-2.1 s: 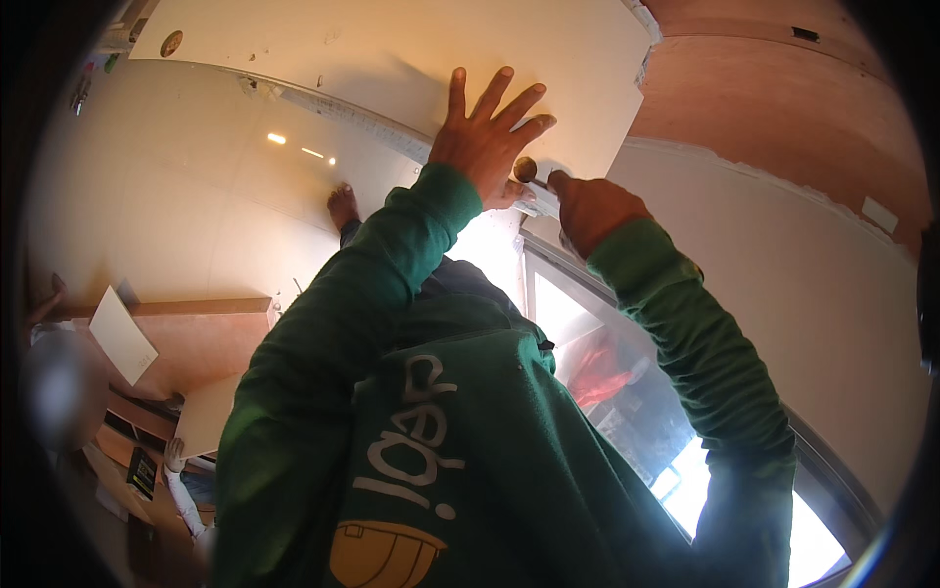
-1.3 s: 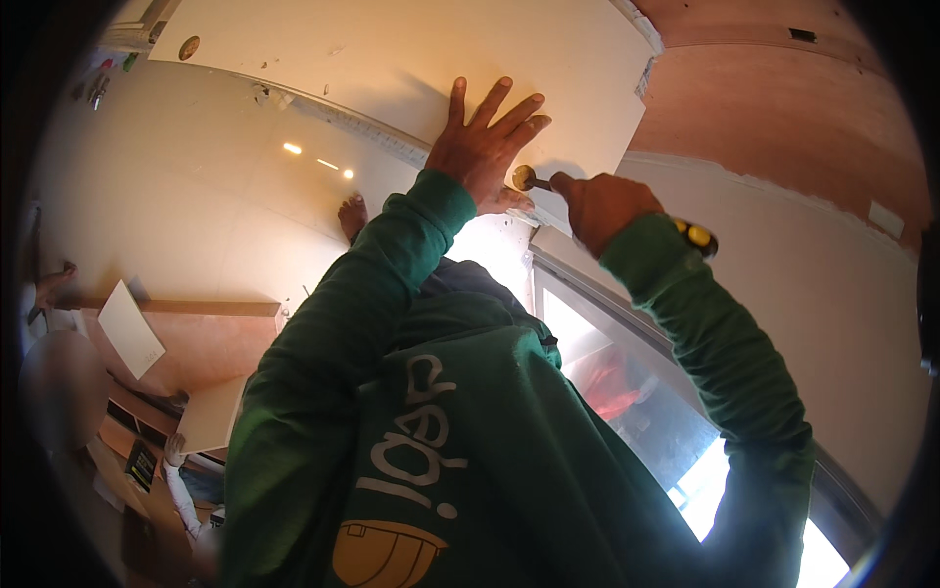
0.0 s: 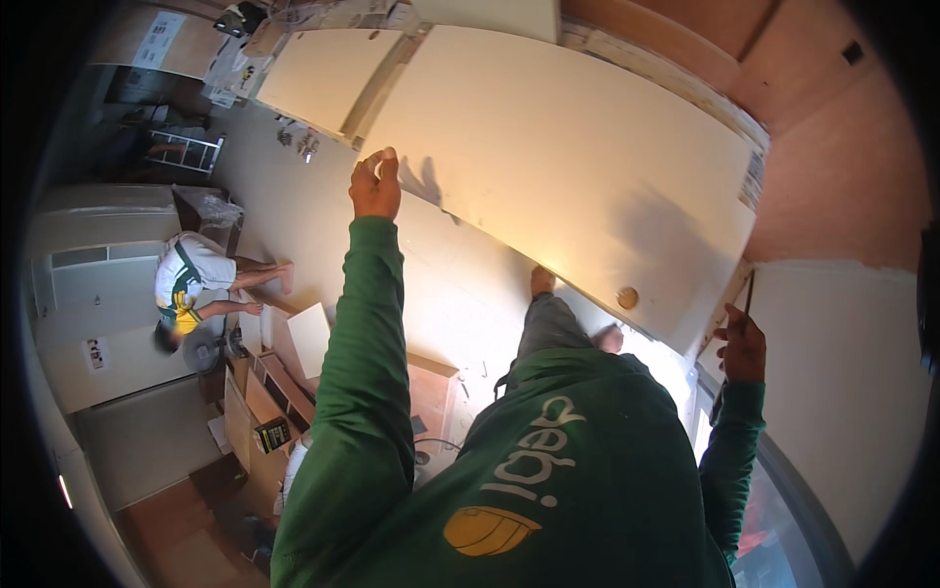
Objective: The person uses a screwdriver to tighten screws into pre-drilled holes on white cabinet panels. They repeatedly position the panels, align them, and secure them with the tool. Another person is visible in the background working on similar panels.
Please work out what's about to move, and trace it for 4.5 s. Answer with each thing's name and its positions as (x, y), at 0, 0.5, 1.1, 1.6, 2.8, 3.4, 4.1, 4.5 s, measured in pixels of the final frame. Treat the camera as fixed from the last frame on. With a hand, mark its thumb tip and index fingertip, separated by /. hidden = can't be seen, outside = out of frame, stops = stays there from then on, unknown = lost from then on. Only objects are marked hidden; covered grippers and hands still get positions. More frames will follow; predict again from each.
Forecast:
white cabinet door panel with two hinge holes: (566, 162) (543, 140) (552, 155) (547, 186) (666, 320) outside hidden hidden
chisel-like tool with black and yellow handle: (742, 335) (725, 308) (721, 292) (679, 357) (666, 472) outside outside outside
left hand: (389, 150)/(383, 155) (392, 114)/(381, 120) (396, 122)/(378, 138) (384, 121)/(371, 136) (358, 83)/(385, 92) unknown
right hand: (732, 314)/(726, 312) (728, 265)/(723, 275) (718, 265)/(712, 280) (682, 334)/(674, 342) (686, 467)/(671, 452) outside outside unknown

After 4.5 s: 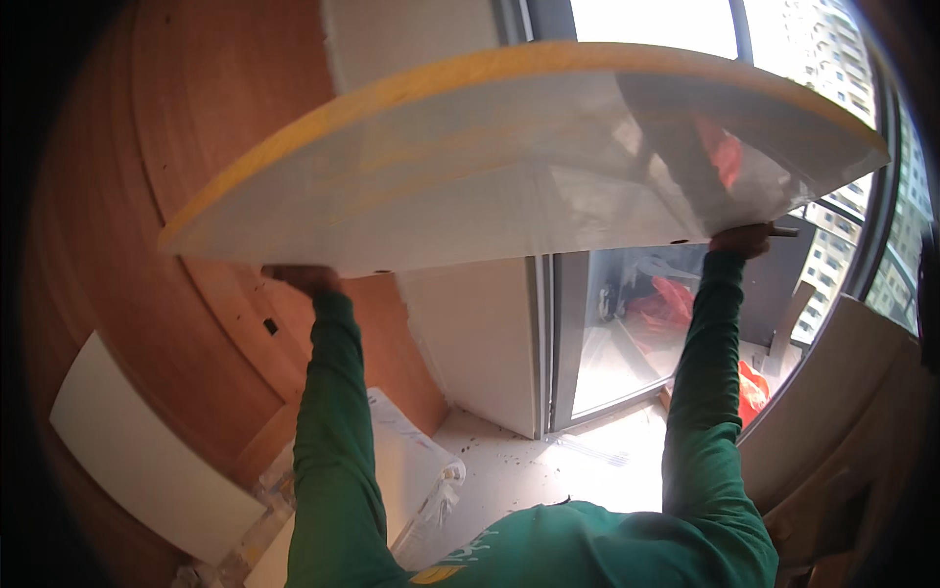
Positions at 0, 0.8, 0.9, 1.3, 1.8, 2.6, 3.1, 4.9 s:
white cabinet door panel with two hinge holes: (529, 169) (492, 166) (456, 182) (405, 330) (381, 477) (363, 504) (349, 497) (324, 525)
chisel-like tool with black and yellow handle: (752, 234) (743, 217) (713, 225) (626, 274) (493, 365) (451, 394) (446, 391) (325, 549)
left hand: (267, 232)/(268, 226) (247, 222)/(281, 213) (243, 263)/(278, 251) (242, 418)/(276, 431) (281, 570)/(307, 587) (283, 584)/outside (295, 582)/outside outside
right hand: (755, 190)/(750, 192) (734, 181)/(729, 181) (708, 203)/(704, 205) (613, 246)/(606, 258) (472, 358)/(486, 367) (432, 396)/(446, 396) (430, 398)/(453, 395) (332, 573)/(337, 576)

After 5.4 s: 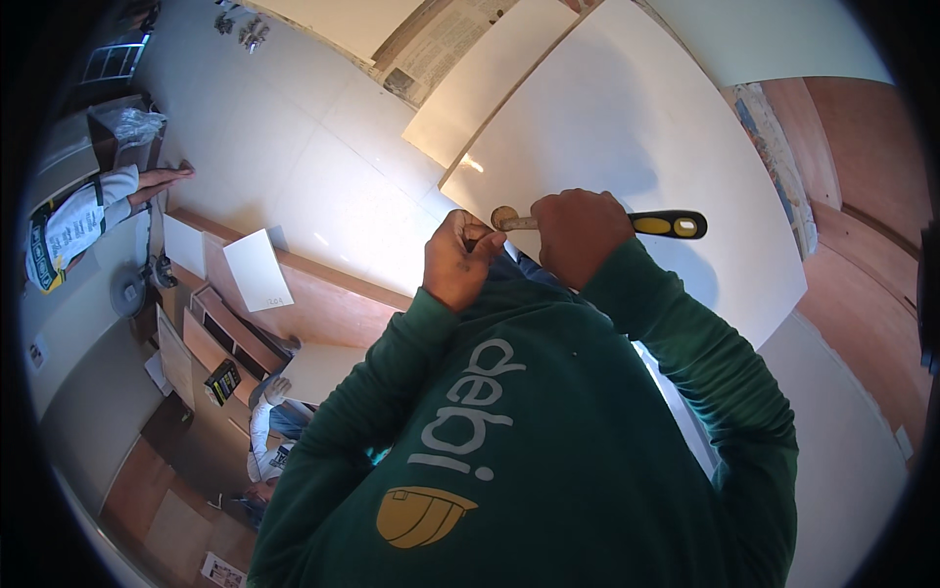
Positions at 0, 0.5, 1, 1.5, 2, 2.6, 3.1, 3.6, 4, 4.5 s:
chisel-like tool with black and yellow handle: (609, 223) (592, 261) (596, 256) (599, 235) (602, 235) (596, 235) (632, 235) (599, 239) (592, 255) (602, 246)
left hand: (500, 235)/(486, 232) (500, 233)/(484, 233) (500, 233)/(484, 232) (498, 231)/(482, 230) (498, 232)/(482, 227) (497, 238)/(488, 212) (488, 229)/(495, 220) (393, 246)/(385, 239) (478, 194)/(484, 216) (476, 206)/(482, 223)
right hand: (547, 235)/(553, 233) (554, 251)/(553, 243) (549, 248)/(546, 235) (552, 225)/(551, 226) (548, 236)/(545, 231) (556, 236)/(551, 230) (595, 219)/(589, 216) (548, 236)/(545, 226) (540, 247)/(543, 234) (548, 248)/(551, 238)

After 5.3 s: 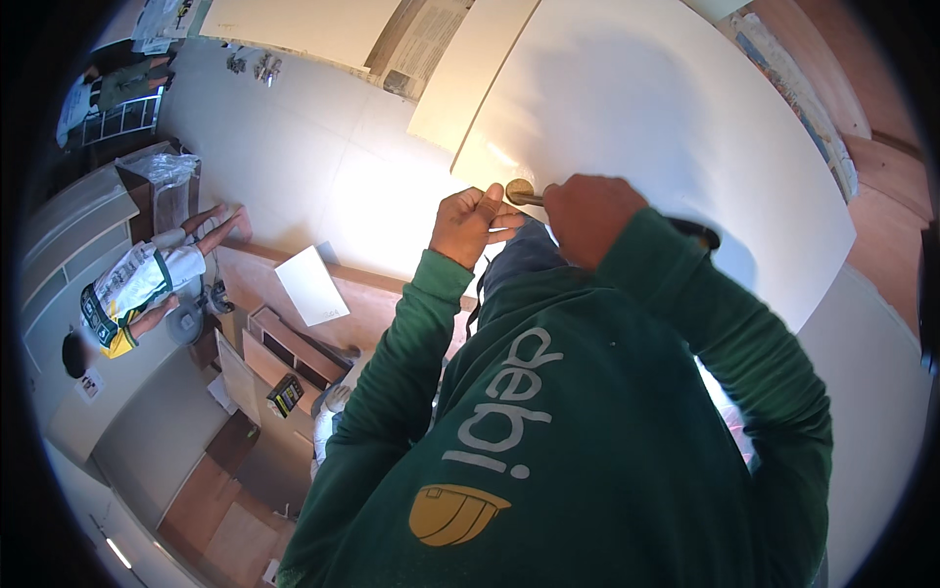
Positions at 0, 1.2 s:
chisel-like tool with black and yellow handle: (617, 218) (618, 148)
right hand: (562, 224)/(567, 218) (569, 176)/(574, 178)

